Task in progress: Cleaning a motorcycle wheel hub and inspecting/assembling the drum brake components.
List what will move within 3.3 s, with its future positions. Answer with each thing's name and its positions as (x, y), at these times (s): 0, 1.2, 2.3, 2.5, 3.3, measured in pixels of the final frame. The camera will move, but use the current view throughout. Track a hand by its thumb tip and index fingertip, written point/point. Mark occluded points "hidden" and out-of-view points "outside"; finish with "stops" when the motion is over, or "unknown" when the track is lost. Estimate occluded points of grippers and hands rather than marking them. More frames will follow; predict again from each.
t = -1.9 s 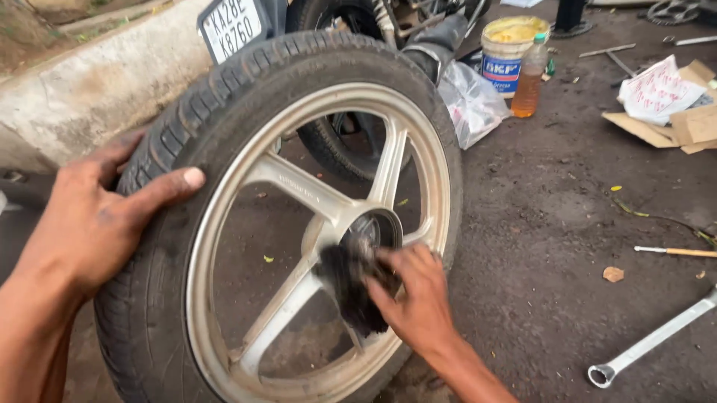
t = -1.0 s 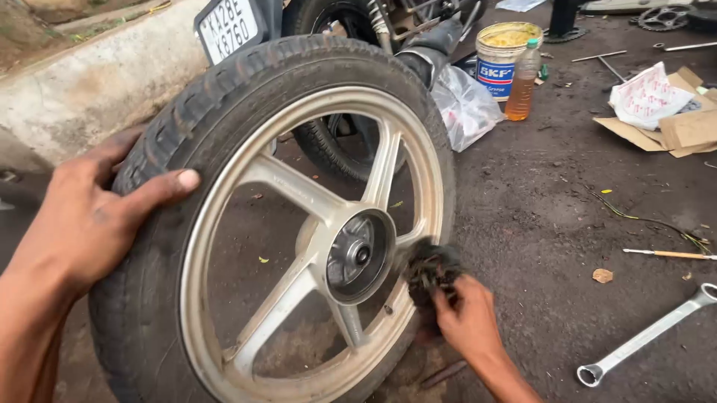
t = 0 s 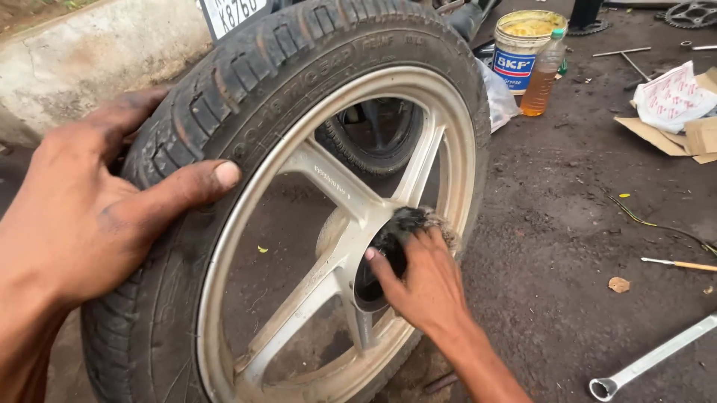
motorcycle wheel with silver spokes: (330, 224) (347, 218) (330, 233) (340, 230) (338, 231)
dark greasy cleaning rag: (403, 233) (423, 255) (413, 280) (384, 308) (493, 229)
left hand: (229, 177)/(181, 109) (247, 164)/(200, 71) (244, 178)/(178, 94) (253, 182)/(191, 89) (243, 172)/(185, 78)
right hand: (371, 254)/(395, 242) (388, 300)/(423, 262) (427, 309)/(412, 269) (392, 320)/(391, 282) (483, 249)/(474, 248)

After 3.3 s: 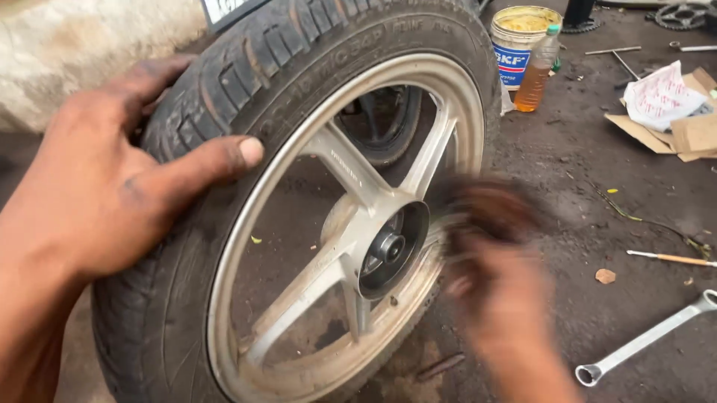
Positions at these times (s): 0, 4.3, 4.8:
motorcycle wheel with silver spokes: (342, 222) (182, 398) (182, 398)
drum brake panel with shoes: hidden (470, 385) (384, 380)
left hand: (249, 160)/(189, 65) (408, 392)/(401, 371) (326, 381)/(328, 371)

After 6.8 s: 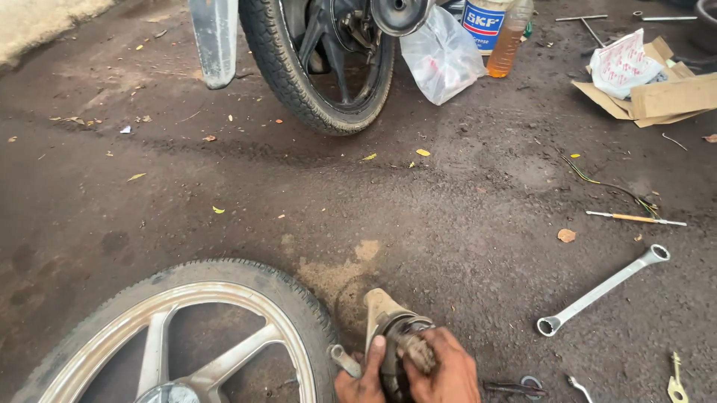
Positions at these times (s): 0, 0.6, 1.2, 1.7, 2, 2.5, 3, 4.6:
dark greasy cleaning rag: (412, 353) (407, 363) (412, 381) (421, 360) (420, 358) (425, 337) (426, 324) (386, 368)
drum brake panel with shoes: (392, 336) (392, 338) (410, 348) (409, 344) (412, 340) (404, 340) (398, 341) (393, 324)
left hand: (379, 347)/(381, 347) (372, 346)/(376, 363) (380, 342)/(378, 348) (382, 332)/(381, 340) (378, 320)/(378, 332) (374, 325)/(375, 324) (372, 330)/(369, 350) (352, 312)/(351, 328)
right hand: (406, 357)/(420, 337) (411, 366)/(408, 340) (421, 388)/(414, 368) (428, 395)/(422, 385) (435, 392)/(417, 375) (436, 365)/(416, 322) (445, 359)/(430, 318) (433, 376)/(424, 359)

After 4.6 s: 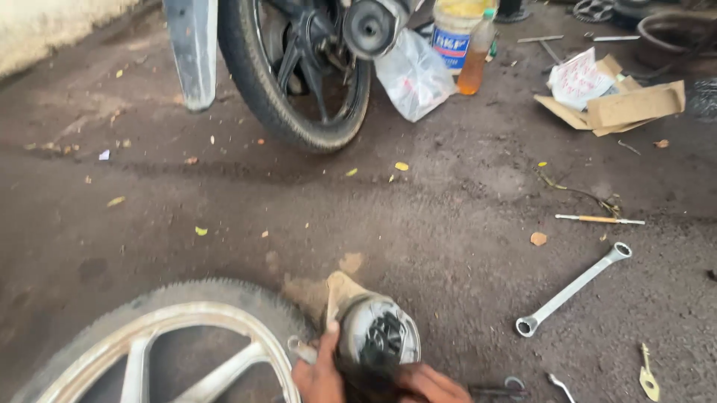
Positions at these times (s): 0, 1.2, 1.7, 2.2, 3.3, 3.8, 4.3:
dark greasy cleaning rag: (372, 378) (453, 379) (429, 382) (455, 363) (430, 350) (411, 325) (421, 369)
drum brake panel with shoes: (375, 332) (371, 336) (372, 336) (384, 341) (404, 359) (396, 330) (390, 330)
left hand: (334, 323)/(334, 339) (328, 316)/(332, 314) (327, 323)/(327, 320) (343, 334)/(338, 360) (383, 356)/(386, 372) (395, 312)/(382, 331) (367, 291)/(362, 317)
right hand: (418, 382)/(409, 366) (450, 380)/(445, 378) (427, 374)/(426, 342) outside/(427, 379) (425, 347)/(437, 343) (419, 349)/(422, 324) (425, 382)/(434, 371)

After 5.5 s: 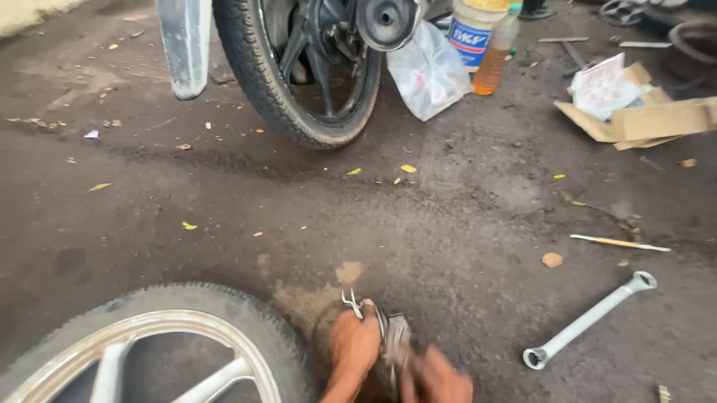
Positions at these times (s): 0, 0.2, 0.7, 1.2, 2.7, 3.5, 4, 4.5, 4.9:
dark greasy cleaning rag: (399, 345) (400, 343) (395, 394) (401, 356) (411, 320) (392, 357) (402, 315) hidden hidden
drum brake panel with shoes: (387, 334) (386, 338) (380, 335) (369, 363) (394, 299) (400, 287) (400, 284) (379, 321) (397, 315)
dark strip of emery paper: outside outside outside outside outside outside outside outside (499, 394)
left hand: (367, 298)/(365, 321) (373, 300)/(369, 318) (360, 282)/(355, 303) (353, 302)/(341, 308) (398, 330)/(378, 288) (404, 302)/(382, 273) (396, 282)/(380, 276) (385, 298)/(369, 282) (396, 282)/(392, 272)
right hand: (406, 361)/(405, 343) (385, 302)/(392, 297) (415, 374)/(408, 359) (390, 356)/(403, 335) (408, 340)/(409, 320) (426, 330)/(427, 316) (397, 361)/(391, 340) outside/(502, 400) (495, 395)/(504, 385)

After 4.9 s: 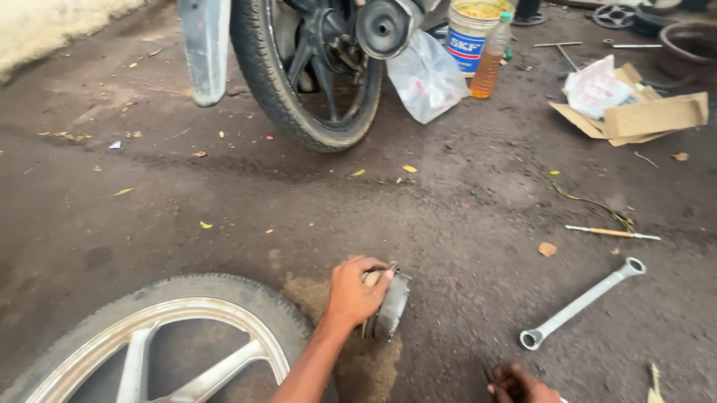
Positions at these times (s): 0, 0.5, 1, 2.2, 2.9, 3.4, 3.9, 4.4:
drum brake panel with shoes: (388, 305) (377, 324) (382, 318) (382, 310) (388, 325) (375, 319) (402, 295) hidden
dark strip of emery paper: (491, 381) (441, 323) (406, 310) (399, 285) hidden hidden hidden hidden
left hand: (386, 274)/(382, 265) (407, 291)/(399, 285) (424, 267)/(406, 280) (405, 243)/(403, 270) (404, 243)/(399, 262) (401, 246)/(397, 258) (393, 245)/(394, 260) (391, 245)/(389, 255)
right hand: (489, 384)/(498, 374) (443, 328)/(444, 317) (424, 312)/(413, 305) (408, 306)/(404, 300) (413, 299)/(415, 297) (413, 303)/(413, 296) (413, 297)/(413, 297) (406, 297)/(408, 291)

